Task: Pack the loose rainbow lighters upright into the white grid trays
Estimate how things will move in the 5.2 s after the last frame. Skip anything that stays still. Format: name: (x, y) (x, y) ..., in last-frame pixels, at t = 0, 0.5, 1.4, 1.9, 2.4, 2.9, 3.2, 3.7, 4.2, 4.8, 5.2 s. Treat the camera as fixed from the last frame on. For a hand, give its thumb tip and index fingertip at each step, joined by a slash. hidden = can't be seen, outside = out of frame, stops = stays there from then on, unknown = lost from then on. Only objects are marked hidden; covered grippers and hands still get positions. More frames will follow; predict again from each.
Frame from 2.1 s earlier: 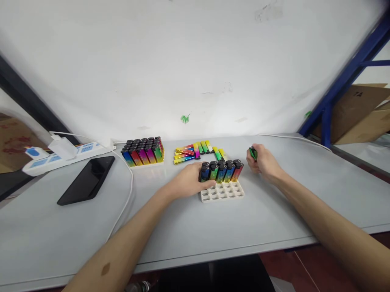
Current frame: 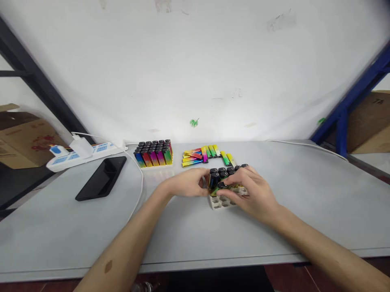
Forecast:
silver and gold lighter: (232, 160) (232, 160) (232, 160) (253, 159) (254, 159) (251, 157) (250, 157) (251, 163) (249, 163) (250, 157) (263, 157)
left hand: (213, 194)/(212, 187) (228, 199)/(220, 184) unknown
right hand: (220, 191)/(228, 186) (235, 178)/(231, 174) (245, 171)/(248, 171) (252, 148)/(251, 153) (248, 148)/(243, 160) (243, 153)/(247, 168) (240, 155)/(245, 163) (247, 153)/(254, 167) (246, 152)/(252, 168) (249, 149)/(246, 164) (266, 139)/(260, 150)

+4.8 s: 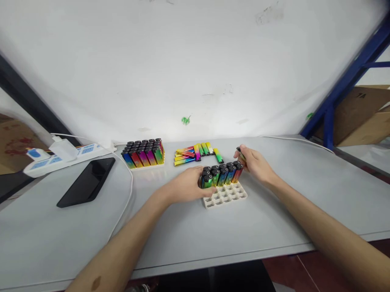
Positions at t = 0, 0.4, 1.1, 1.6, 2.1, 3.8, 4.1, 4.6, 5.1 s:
silver and gold lighter: (241, 154) (254, 153) (220, 181) (217, 181) stops
green and gold lighter: (218, 155) (218, 155) (218, 155) (218, 155) (218, 155) (244, 150) (244, 155) (239, 156) (246, 158)
left hand: (216, 191)/(213, 182) (214, 192)/(214, 181) (220, 198)/(215, 182) (227, 196)/(218, 163) (223, 190)/(218, 171) (221, 190)/(215, 176) stops
right hand: (240, 145)/(239, 161) (256, 135)/(251, 146) (218, 186)/(222, 179) (220, 181)/(225, 179) (249, 151)/(244, 157) (244, 148)/(237, 152) (236, 153)/(238, 154) (238, 151)/(242, 167) (244, 150)/(252, 166)

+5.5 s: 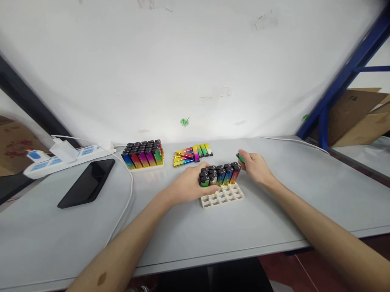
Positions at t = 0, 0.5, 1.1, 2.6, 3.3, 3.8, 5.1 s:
green and gold lighter: (241, 159) (239, 160) (235, 156) (222, 179) stops
silver and gold lighter: (208, 148) (208, 148) (208, 148) (208, 148) (208, 148) (219, 157) (232, 152)
left hand: (220, 189)/(213, 176) (219, 188)/(213, 176) (218, 189)/(213, 176) (224, 190)/(212, 158) (223, 186)/(221, 169) stops
right hand: (238, 150)/(249, 166) (237, 150)/(246, 168) (231, 154)/(237, 165) (245, 151)/(237, 161) (219, 171)/(211, 156) (228, 166)/(230, 162) (223, 152)/(224, 151)

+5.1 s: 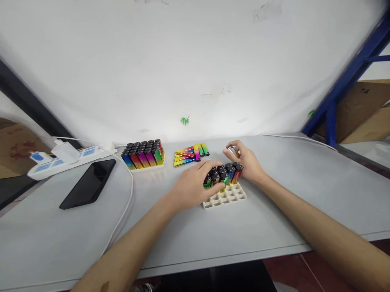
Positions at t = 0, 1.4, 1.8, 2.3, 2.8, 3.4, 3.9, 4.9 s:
white grid tray: (224, 194) (224, 194) (223, 194) (224, 194) (222, 192) (215, 187) (216, 188) (223, 197)
silver and gold lighter: (233, 151) (232, 156) (231, 156) (231, 156) (240, 150) (222, 173) (222, 174) (232, 183)
left hand: (222, 184)/(222, 166) (222, 184)/(222, 166) (222, 184)/(223, 168) (222, 184)/(222, 167) (220, 181)/(220, 164) (213, 176)/(212, 160) (214, 177)/(212, 159) (220, 187)/(223, 170)
right hand: (225, 151)/(226, 149) (232, 147)/(240, 162) (229, 147)/(241, 163) (230, 147)/(239, 164) (232, 143)/(241, 152) (218, 171)/(223, 161) (218, 174)/(224, 168) (222, 165)/(219, 157)

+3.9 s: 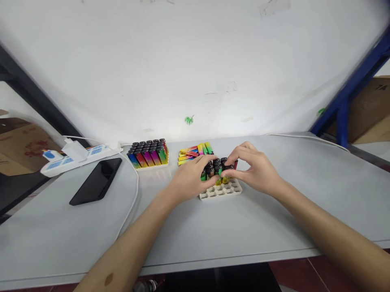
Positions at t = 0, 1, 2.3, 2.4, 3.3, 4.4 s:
white grid tray: (220, 187) (227, 197) stops
silver and gold lighter: (226, 174) (237, 183) stops
green and gold lighter: (209, 148) (209, 148) (244, 151) (246, 147) (239, 158) (243, 151)
left hand: (218, 176)/(216, 159) (224, 186)/(227, 169) (231, 189)/(228, 170) (230, 189)/(228, 171) stops
right hand: (222, 174)/(229, 168) (226, 164)/(223, 156) (241, 136)/(242, 141) (240, 137)/(240, 142) (232, 141)/(234, 150) (242, 137)/(242, 156)

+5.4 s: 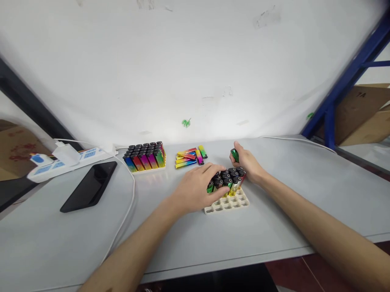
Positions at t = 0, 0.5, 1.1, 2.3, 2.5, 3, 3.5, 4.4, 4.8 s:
white grid tray: (226, 200) (226, 200) (217, 190) stops
green and gold lighter: (235, 156) (235, 157) (241, 168) (233, 173) stops
left hand: (226, 189)/(226, 173) (225, 187)/(224, 172) (216, 177)/(214, 163) (218, 183)/(211, 166) (218, 183)/(210, 168) (216, 182)/(212, 172) (198, 156)/(203, 155) (191, 162)/(194, 159) (197, 169)/(207, 156)
right hand: (233, 142)/(235, 162) (232, 142)/(230, 153) (237, 157)/(245, 159) (230, 175)/(231, 162) (229, 176)/(226, 159) (222, 186)/(221, 169) (219, 186)/(218, 174) (234, 158)/(214, 161) (221, 163)/(216, 160)

